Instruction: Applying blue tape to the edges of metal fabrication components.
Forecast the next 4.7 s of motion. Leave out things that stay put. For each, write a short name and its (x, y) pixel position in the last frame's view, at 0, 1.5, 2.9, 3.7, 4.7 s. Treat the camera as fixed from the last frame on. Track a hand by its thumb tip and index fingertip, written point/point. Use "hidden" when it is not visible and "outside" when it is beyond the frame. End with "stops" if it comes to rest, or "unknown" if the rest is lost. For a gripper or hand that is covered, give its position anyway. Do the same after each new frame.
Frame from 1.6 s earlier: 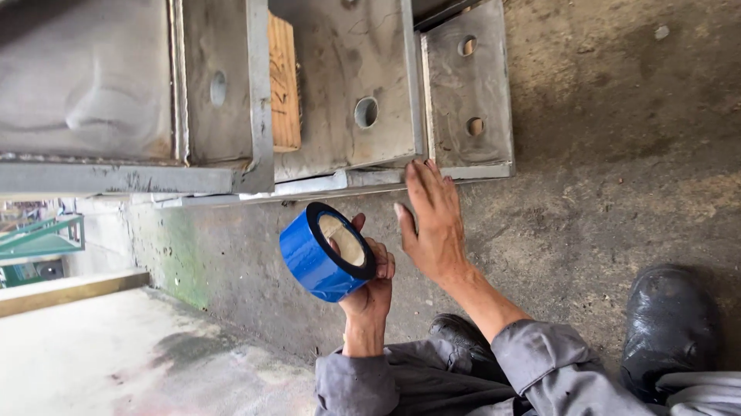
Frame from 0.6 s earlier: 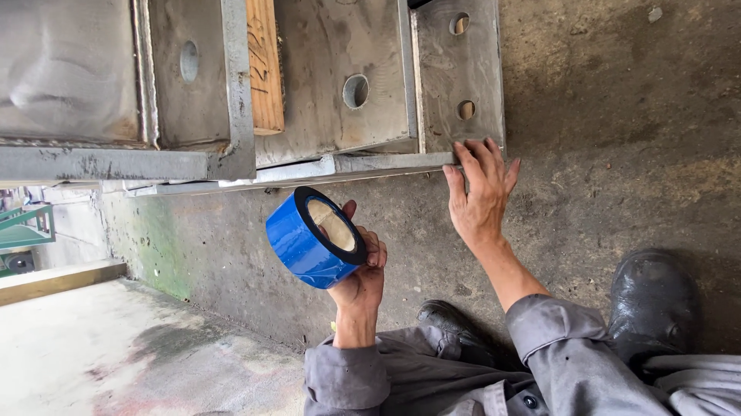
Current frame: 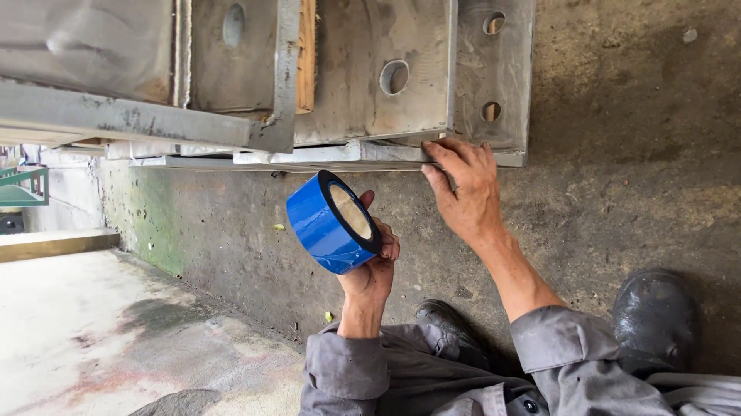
blue tape roll: (333, 222) (393, 199) (386, 195) (368, 192) (369, 191)
left hand: (345, 223)/(371, 196) (366, 212)/(394, 214) (362, 218)/(377, 185) (335, 209)/(358, 189) (337, 206)/(355, 183)
right hand: (425, 170)/(428, 145) (409, 138)/(412, 141) (402, 190)/(395, 121) (415, 168)/(392, 102) (410, 172)/(405, 88)

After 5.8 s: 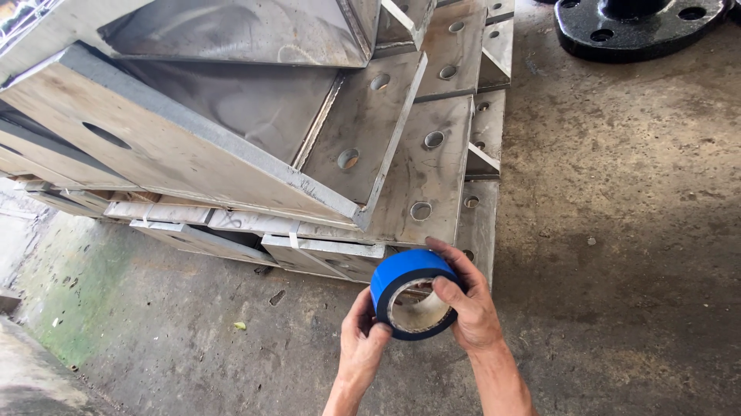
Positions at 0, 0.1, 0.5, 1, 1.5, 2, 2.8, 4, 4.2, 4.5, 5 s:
blue tape roll: (416, 295) (418, 289) (405, 295) (399, 310) (403, 313) (411, 323) (417, 297) (416, 298) (413, 302) (410, 307) (404, 318)
left hand: (392, 320)/(386, 287) (404, 327)/(397, 294) (385, 319)/(380, 292) (374, 320)/(376, 298) (379, 321)/(380, 307) (386, 325)/(384, 312) (398, 324)/(389, 293) (400, 323)/(394, 296) (396, 322)/(391, 299) (383, 313)/(383, 295) (364, 310)/(375, 299)
right hand: (437, 283)/(431, 245) (446, 280)/(440, 238) (439, 279)/(428, 258) (427, 290)/(406, 276) (420, 291)/(402, 270) (414, 308)/(401, 283) (450, 284)/(434, 259) (444, 280)/(431, 257) (440, 285)/(429, 261) (428, 291)/(416, 267) (414, 308)/(404, 275)

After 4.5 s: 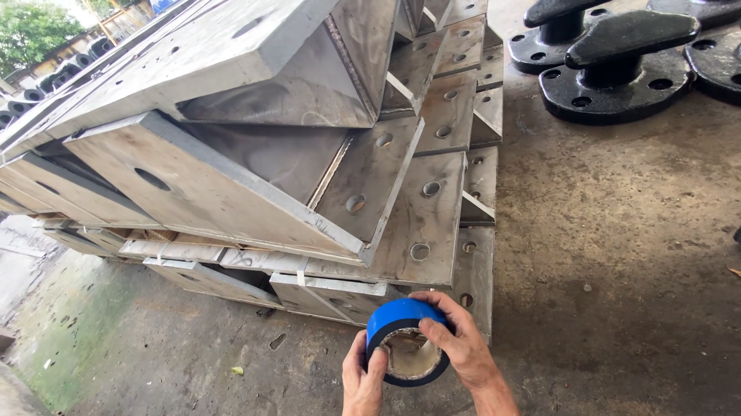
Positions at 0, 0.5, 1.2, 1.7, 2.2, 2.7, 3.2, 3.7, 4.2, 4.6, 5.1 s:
blue tape roll: (409, 342) (403, 352) (403, 360) (404, 363) (409, 364) (411, 343) (409, 341) (404, 346) (411, 350) (410, 351) (405, 335)
left hand: (383, 349)/(383, 332) (365, 346)/(376, 337) (388, 361)/(380, 350) (396, 368)/(378, 353) (401, 369)/(380, 355) (392, 362)/(377, 334) (391, 355)/(384, 343) (382, 347)/(381, 351) (379, 352)/(383, 356) (375, 351)/(383, 350) (385, 357)/(379, 337)
right hand: (424, 323)/(414, 302) (411, 338)/(403, 309) (404, 342)/(401, 320) (406, 352)/(399, 323) (414, 350)/(407, 325) (441, 319)/(429, 300) (433, 317)/(422, 303) (414, 324)/(404, 309) (415, 324)/(406, 302) (417, 322)/(408, 303) (436, 319)/(424, 300)

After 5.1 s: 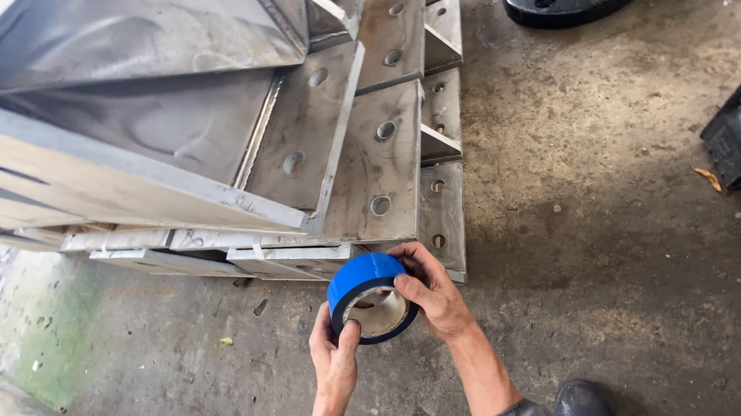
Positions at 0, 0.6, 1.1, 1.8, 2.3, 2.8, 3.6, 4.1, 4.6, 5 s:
blue tape roll: (373, 298) (370, 306) (368, 326) (368, 303) (368, 310) (380, 299) (376, 307) (388, 293) (388, 315) (397, 295)
left hand: (357, 322)/(350, 301) (367, 327)/(344, 293) (366, 334)/(349, 309) (339, 318)/(328, 295) (343, 318)/(332, 294) (361, 317)/(347, 293) (360, 328)/(345, 297) (372, 332)/(361, 304) (348, 321)/(356, 312) (373, 321)/(363, 301)
right hand: (400, 282)/(388, 258) (389, 299)/(381, 267) (370, 329)/(362, 286) (384, 288)/(376, 255) (373, 296)/(365, 269) (395, 277)/(385, 253) (395, 290)/(385, 264) (406, 272)/(392, 248) (389, 293)/(382, 273) (417, 267)/(400, 253)

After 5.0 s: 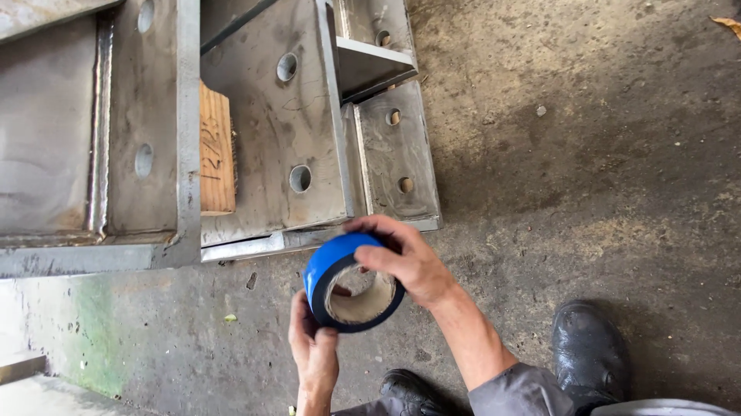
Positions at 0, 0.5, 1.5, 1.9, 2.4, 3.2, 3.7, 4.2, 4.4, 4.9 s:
blue tape roll: (354, 282) (357, 297) (414, 238) (408, 245) (402, 257) (413, 249) (422, 237) (422, 243) (429, 254) (419, 346)
left hand: (335, 315)/(326, 287) (367, 315)/(337, 282) (422, 271)/(390, 242) (413, 265)/(387, 244) (393, 275)/(363, 238) (403, 265)/(381, 246) (426, 270)/(387, 231) (430, 270)/(405, 247) (439, 277)/(414, 247) (428, 383)/(403, 322)
right hand: (361, 258)/(346, 234) (363, 310)/(348, 268) (451, 203)/(424, 203) (441, 204)/(413, 208) (428, 235)/(405, 218) (443, 217)/(417, 206) (459, 209)/(432, 202) (459, 202)/(430, 206) (452, 208)/(428, 217) (427, 187)/(409, 179)

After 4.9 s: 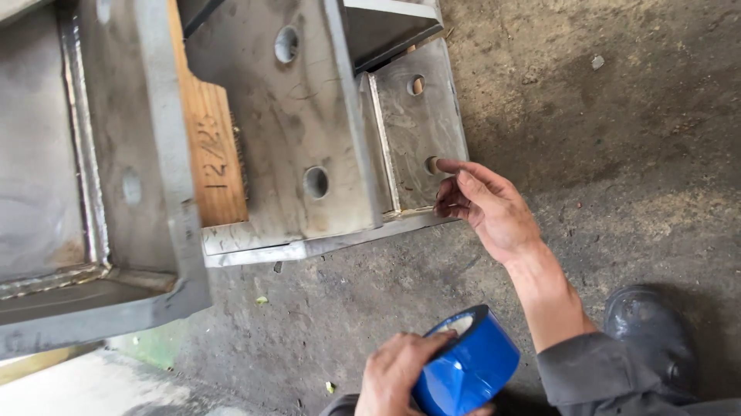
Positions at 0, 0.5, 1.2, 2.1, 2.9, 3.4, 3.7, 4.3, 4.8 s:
blue tape roll: (465, 362) (402, 359) (477, 226) (422, 112) (425, 127) (426, 130) (425, 133) (424, 147) (429, 156)
left hand: (478, 405)/(445, 335) (416, 392)/(390, 320) (501, 248)/(459, 198) (440, 119)/(403, 125) (430, 137)/(396, 149) (431, 137)/(398, 154) (433, 138)/(397, 154) (433, 143)/(397, 157) (436, 152)/(399, 169)
right hand: (465, 177)/(442, 166) (431, 53)/(422, 41) (396, 87)/(375, 86) (433, 85)/(419, 89) (442, 97)/(424, 91) (449, 92)/(434, 90) (447, 101)/(428, 98) (446, 49)/(428, 44) (373, 15)/(358, 9)

